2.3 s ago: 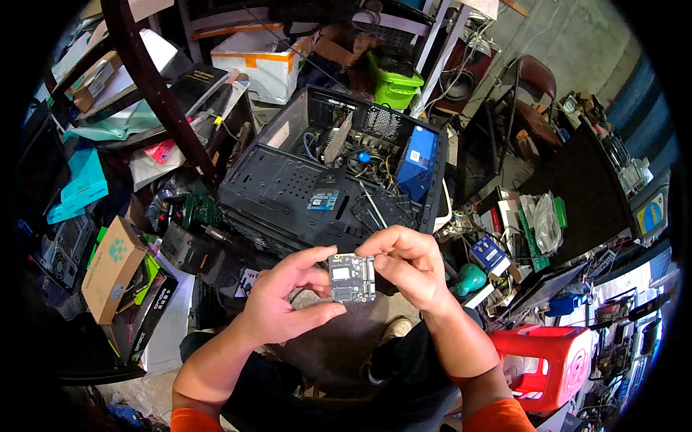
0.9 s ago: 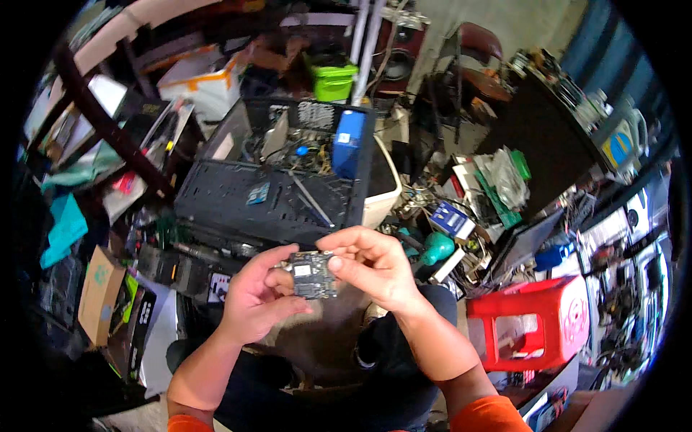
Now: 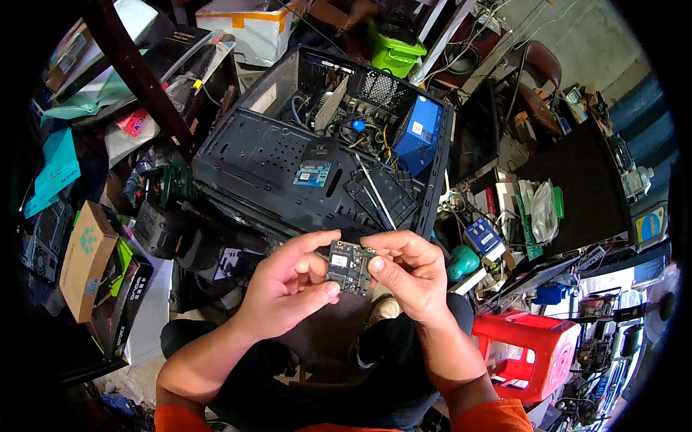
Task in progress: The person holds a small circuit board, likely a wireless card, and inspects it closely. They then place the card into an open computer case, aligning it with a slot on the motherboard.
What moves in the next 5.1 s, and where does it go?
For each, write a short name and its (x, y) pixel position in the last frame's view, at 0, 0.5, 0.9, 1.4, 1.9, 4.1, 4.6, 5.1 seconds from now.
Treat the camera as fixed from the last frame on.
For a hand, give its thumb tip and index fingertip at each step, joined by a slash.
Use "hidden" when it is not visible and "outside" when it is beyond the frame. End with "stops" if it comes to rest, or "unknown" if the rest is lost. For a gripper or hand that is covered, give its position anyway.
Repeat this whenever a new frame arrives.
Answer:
left hand: (334, 289)/(334, 234) (338, 283)/(338, 240) (327, 272)/(338, 237) (325, 273)/(338, 244) (327, 277)/(341, 253) stops

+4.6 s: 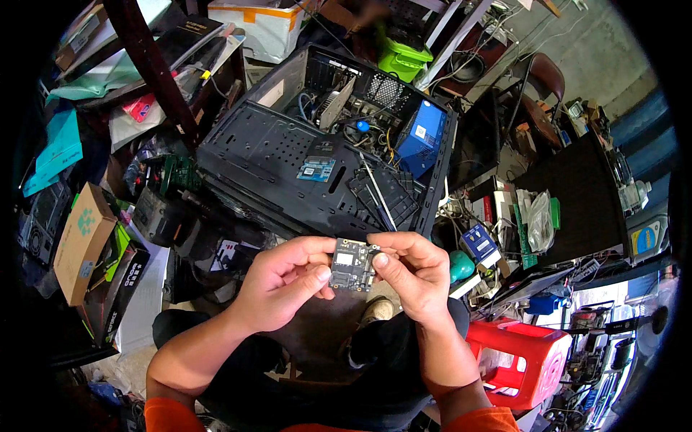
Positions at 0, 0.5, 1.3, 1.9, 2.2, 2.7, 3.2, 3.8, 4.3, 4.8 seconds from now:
small black circuit board: (354, 266) (353, 265) (353, 266) (353, 265) (353, 265) (353, 266) (352, 266) (352, 266) (350, 270) (336, 271)
left hand: (326, 272)/(339, 246) (325, 272)/(338, 247) (324, 271)/(338, 246) (324, 272)/(337, 246) (324, 271)/(337, 246) (335, 293)/(335, 225) (336, 297)/(341, 231) (336, 298)/(341, 232) (345, 303)/(339, 245) (347, 299)/(338, 245)

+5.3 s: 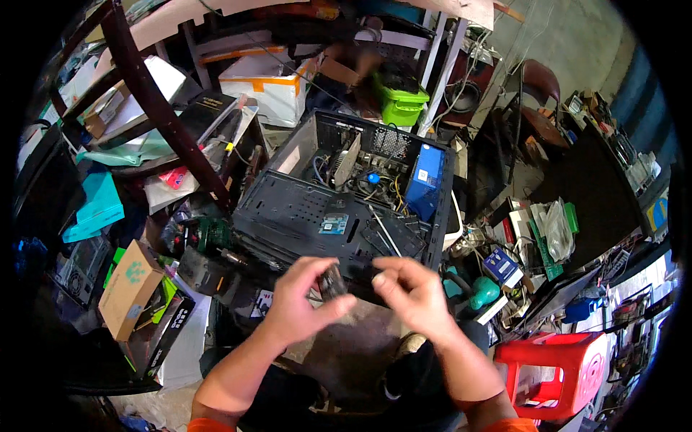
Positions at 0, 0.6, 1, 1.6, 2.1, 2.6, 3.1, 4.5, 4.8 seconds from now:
small black circuit board: (331, 283) (276, 230) (305, 224) (319, 227) (309, 221) (316, 214) (323, 213) stops
black drive adapter with cable: (338, 205) (339, 208) (331, 199) (344, 194) (346, 191) (342, 188) (338, 192) stops
small blue circuit board: (334, 225) (334, 225) (323, 214) hidden hidden hidden hidden hidden hidden
left hand: (349, 301)/(335, 259) (262, 208)/(286, 198) (328, 228)/(307, 208) (333, 236)/(309, 204) (320, 232)/(300, 209) (330, 222)/(310, 187) (339, 226)/(314, 190) (339, 225)/(317, 196) (338, 224)/(316, 196)
right hand: (378, 280)/(378, 264) (340, 204)/(352, 196) (335, 196)/(344, 192) (350, 193)/(354, 194) (353, 191)/(355, 194) (352, 187)/(353, 191) (349, 190)/(347, 193) (346, 200)/(350, 197) (344, 200)/(350, 198)

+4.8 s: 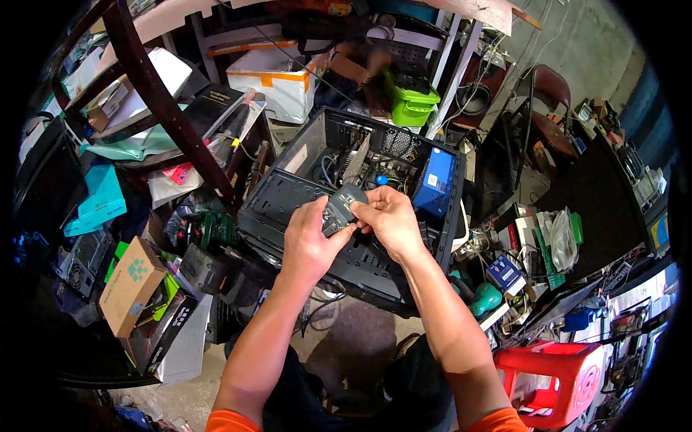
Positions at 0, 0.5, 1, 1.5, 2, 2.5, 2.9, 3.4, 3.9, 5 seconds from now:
small black circuit board: (334, 219) (349, 222) (352, 248) (360, 251) stops
black drive adapter with cable: (348, 201) (361, 197) (361, 221) (369, 226) stops
left hand: (347, 228)/(325, 199) (352, 215)/(325, 188) (352, 211)/(358, 200) (359, 218)/(362, 206) (359, 222)/(364, 209) (362, 221)/(367, 208) (360, 222)/(363, 208) stops
right hand: (354, 204)/(359, 202) (370, 193)/(372, 192) (422, 193)/(423, 196) (406, 324)/(415, 319) (409, 317)/(416, 322) (390, 350)/(402, 347) (472, 239)/(467, 244) (461, 244)/(458, 252) (452, 249)/(451, 256) (445, 258)/(445, 258)

